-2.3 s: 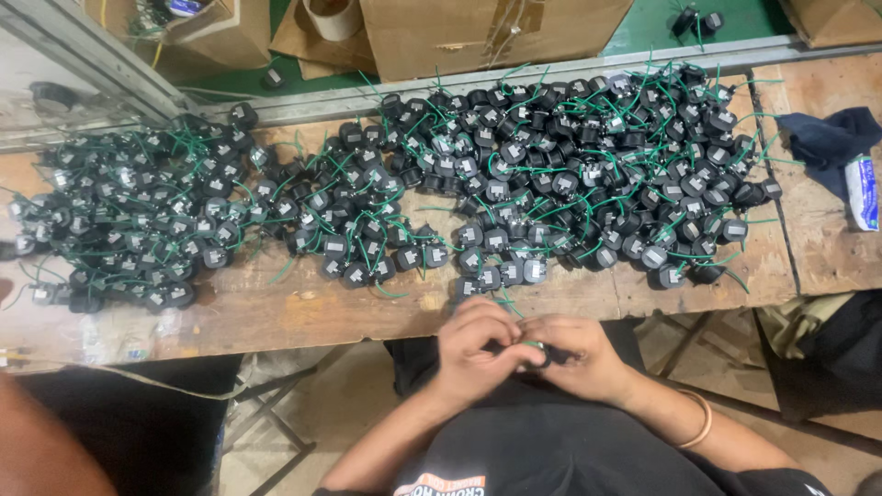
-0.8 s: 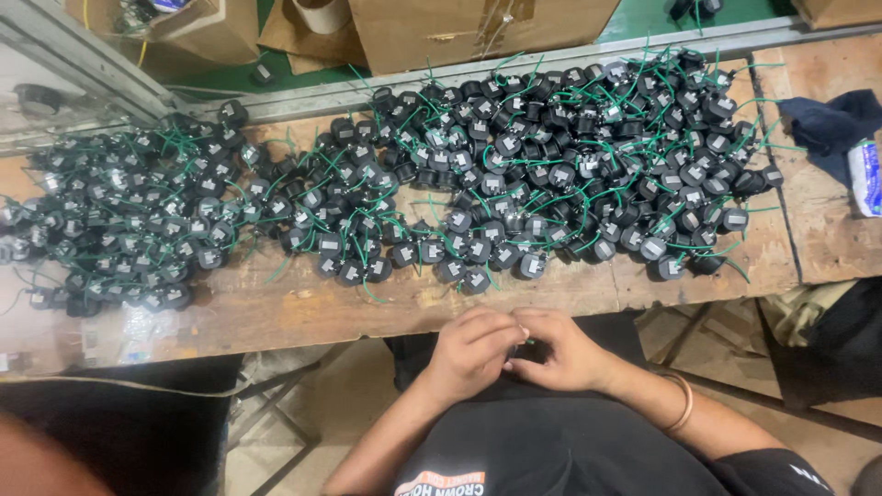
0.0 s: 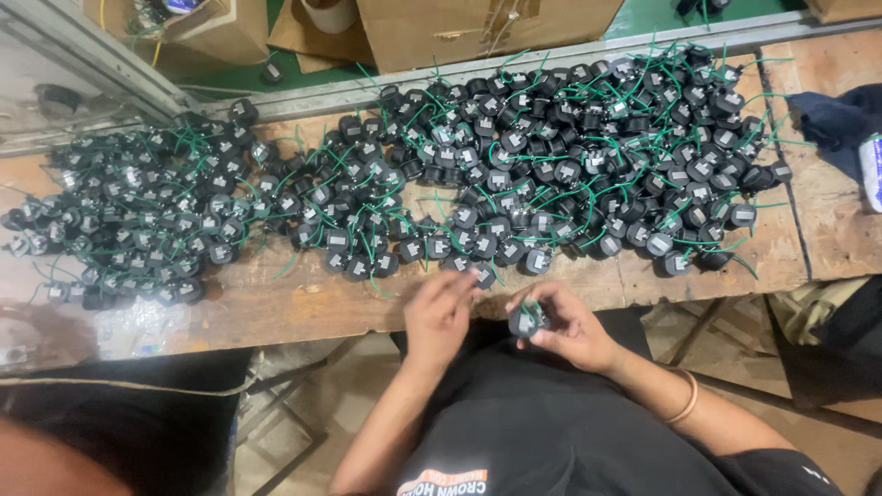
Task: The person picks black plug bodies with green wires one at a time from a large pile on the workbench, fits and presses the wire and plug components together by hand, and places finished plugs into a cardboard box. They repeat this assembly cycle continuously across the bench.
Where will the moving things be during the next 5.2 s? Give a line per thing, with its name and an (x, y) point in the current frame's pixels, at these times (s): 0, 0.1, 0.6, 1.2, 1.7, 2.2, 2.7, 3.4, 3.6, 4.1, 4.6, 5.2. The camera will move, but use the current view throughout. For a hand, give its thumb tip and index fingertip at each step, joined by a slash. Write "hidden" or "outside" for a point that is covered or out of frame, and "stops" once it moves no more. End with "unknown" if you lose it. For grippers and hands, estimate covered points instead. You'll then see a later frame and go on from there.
black plug with green wire: (482, 276) (476, 276) (518, 325) (540, 337) (538, 337) (543, 341) (570, 302) (578, 313) (573, 331) hidden hidden hidden
black plug with green wire: (456, 265) (456, 265) (456, 265) (457, 274) (514, 333) (513, 333) (540, 281) (558, 295) (557, 320) hidden hidden hidden
black plug with green wire: (482, 245) (482, 245) (482, 245) (482, 245) (482, 245) (482, 245) (501, 289) (527, 303) (521, 323) (502, 296) (484, 270) (531, 311)
left hand: (470, 295)/(464, 272) (468, 296)/(473, 283) (502, 317)/(509, 308) (471, 276)/(457, 263) (511, 321)/(512, 311) (493, 303)/(475, 305) (485, 295)/(486, 291) (503, 305)/(511, 293) (522, 320)/(504, 305) (500, 265)/(493, 228) (472, 269)/(483, 258) (524, 315)/(519, 304)
right hand: (534, 340)/(523, 300) (537, 336)/(526, 277) (515, 347)/(508, 310) (509, 367)/(525, 339) (502, 354)/(503, 318) (507, 359)/(502, 321) (546, 312)/(534, 267) (541, 322)/(549, 284) (530, 334)/(538, 305) unknown

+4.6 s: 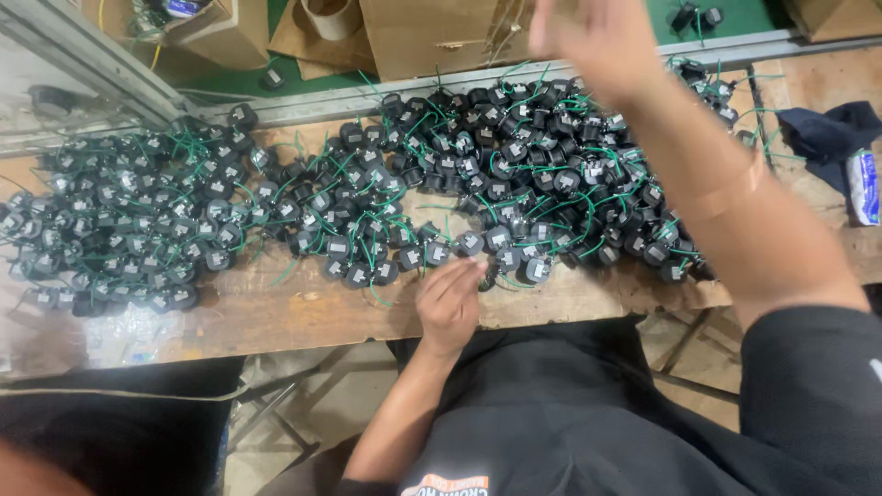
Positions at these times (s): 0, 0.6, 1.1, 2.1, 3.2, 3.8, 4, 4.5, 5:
black plug with green wire: (485, 278) (529, 321) (537, 328) hidden hidden hidden hidden hidden hidden
black plug with green wire: (509, 259) (509, 259) (509, 259) (499, 327) (528, 329) (535, 309) (523, 313) hidden hidden
black plug with green wire: (409, 258) (409, 258) (409, 258) (409, 258) (406, 255) (435, 256) (508, 335) (524, 318) (541, 319)
left hand: (470, 277)/(481, 266) (522, 323)/(517, 312) (482, 292)/(497, 278) (491, 306)/(496, 299) (427, 275)/(419, 270) (429, 264)/(421, 261) (489, 302)/(481, 299) (506, 323)/(503, 310) (482, 293)/(459, 284)

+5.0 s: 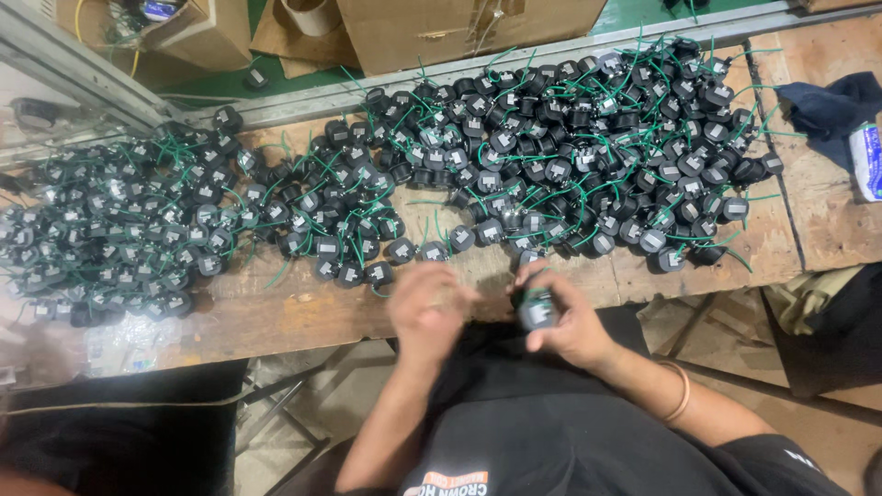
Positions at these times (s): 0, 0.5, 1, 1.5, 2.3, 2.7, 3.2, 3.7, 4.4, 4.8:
black plug with green wire: (537, 311) (554, 314) (552, 322) (546, 327) (560, 299) (563, 312) (570, 314) hidden hidden hidden
black plug with green wire: (433, 254) (432, 273) (518, 316) (514, 322) (536, 280) (543, 289) (551, 292) hidden hidden hidden
black plug with green wire: (462, 238) (462, 238) (462, 238) (462, 238) (490, 291) (514, 311) (518, 300) hidden hidden hidden
black plug with green wire: (400, 251) (400, 251) (400, 251) (400, 251) (400, 251) (400, 251) (400, 251) (446, 275) (509, 307) (511, 324)
left hand: (480, 287)/(456, 278) (449, 279)/(439, 268) (510, 326)/(507, 308) (488, 293)/(469, 292) (480, 290)/(472, 278) (501, 309)/(498, 299) (480, 300)/(466, 294) (441, 266)/(430, 255) (490, 291)/(492, 291) (515, 311)/(490, 309)
right hand: (523, 350)/(527, 301) (523, 335)/(521, 307) (515, 342)/(514, 302) (511, 342)/(509, 310) (538, 312)/(526, 272) (524, 325)/(527, 282) (524, 314)/(537, 273) (529, 17)/outside (507, 331)/(487, 292) (506, 334)/(502, 313)

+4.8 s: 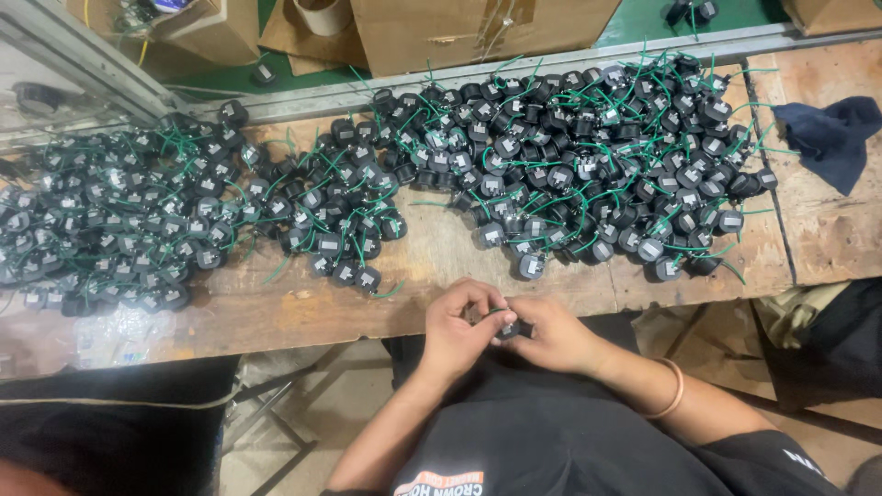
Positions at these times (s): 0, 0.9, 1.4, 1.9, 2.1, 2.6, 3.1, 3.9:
black plug with green wire: (368, 278) (503, 326) (501, 325) (512, 322) (520, 319) hidden hidden hidden
black plug with green wire: (346, 271) (346, 271) (346, 271) (410, 290) (437, 298) (505, 317) (519, 326) (539, 307)
left hand: (511, 315)/(487, 312) (495, 306)/(498, 288) (496, 321)/(484, 313) (374, 275)/(369, 264) (375, 280)/(377, 266) (492, 309)/(488, 299) (411, 295)/(400, 295) (489, 304)/(487, 300)
right hand: (501, 339)/(498, 318) (491, 345)/(478, 314) (492, 343)/(489, 310) (501, 339)/(487, 308) (497, 331)/(482, 307) (493, 340)/(486, 304) (492, 349)/(497, 328) (518, 320)/(499, 281)

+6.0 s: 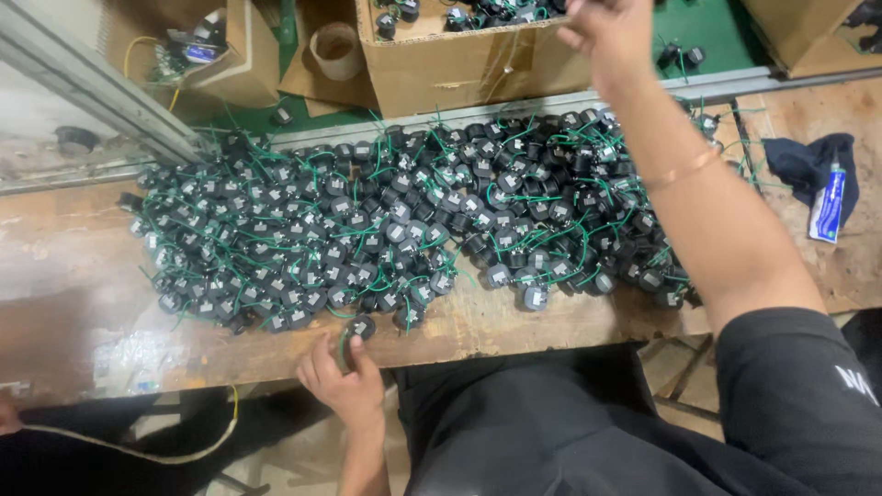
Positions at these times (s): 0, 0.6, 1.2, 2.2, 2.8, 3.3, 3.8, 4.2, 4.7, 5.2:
black plug with green wire: (360, 328) (500, 348) (517, 364) hidden hidden hidden hidden hidden hidden hidden
black plug with green wire: hidden hidden hidden hidden (521, 354) (505, 374) (525, 346) hidden hidden hidden
black plug with green wire: hidden hidden hidden (426, 321) (426, 321) (426, 321) (430, 318) (508, 353) (524, 351) (530, 356)
black plug with green wire: hidden hidden hidden hidden (426, 298) (426, 298) (426, 298) (426, 298) (465, 325) (504, 354)
left hand: (354, 333)/(331, 328) (471, 338)/(478, 328) (453, 332)/(442, 334) (395, 312)/(417, 299) (503, 331)/(514, 319) (498, 360)/(480, 345) (437, 321)/(434, 317) (495, 353)/(491, 341) (440, 304)/(442, 290) (483, 327)/(494, 321)
right hand: (547, 13)/outside (496, 375)/(479, 331) (503, 380)/(500, 354) (514, 354)/(503, 326) (501, 368)/(495, 335) (494, 393)/(493, 365) (506, 357)/(495, 330) (494, 382)/(489, 345) (501, 376)/(504, 354) (500, 376)/(497, 333)

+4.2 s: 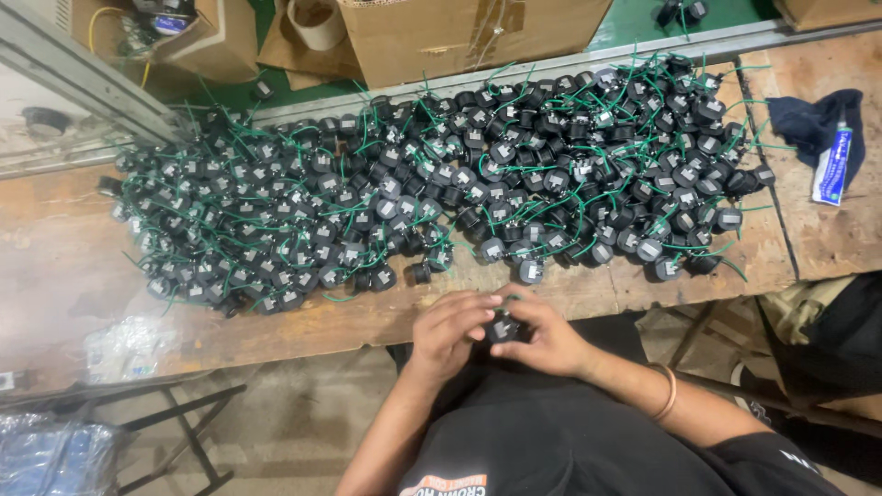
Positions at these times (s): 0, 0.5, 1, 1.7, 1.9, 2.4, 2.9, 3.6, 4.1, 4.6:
black plug with green wire: (503, 328) (520, 324) (526, 329) (546, 326) (556, 304) (537, 314) (541, 327) (559, 294) (557, 305) (554, 295)
black plug with green wire: (418, 273) (459, 300) (500, 328) (516, 320) (529, 294) (516, 299) (518, 320) (542, 279) (543, 286) (538, 278)
black plug with green wire: hidden hidden hidden hidden hidden (490, 318) (495, 336) (518, 293) (512, 289) (513, 286)
black plug with green wire: hidden hidden hidden hidden hidden (418, 284) (418, 284) (453, 320) (509, 315) (522, 315)
left hand: (492, 328)/(487, 316) (435, 280)/(437, 266) (479, 302)/(490, 296) (447, 283)/(445, 272) (430, 261)/(436, 243) (476, 301)/(481, 296) (496, 320)/(472, 320) (438, 307)/(437, 300) (507, 324)/(490, 318) (431, 227)/(418, 206)
right hand: (492, 356)/(486, 320) (498, 350)/(501, 328) (498, 350)/(493, 308) (513, 343)/(506, 305) (536, 312)/(517, 283) (514, 326)/(502, 288) (508, 339)/(500, 309) (541, 303)/(524, 270) (520, 320)/(525, 280) (542, 298)/(521, 268)

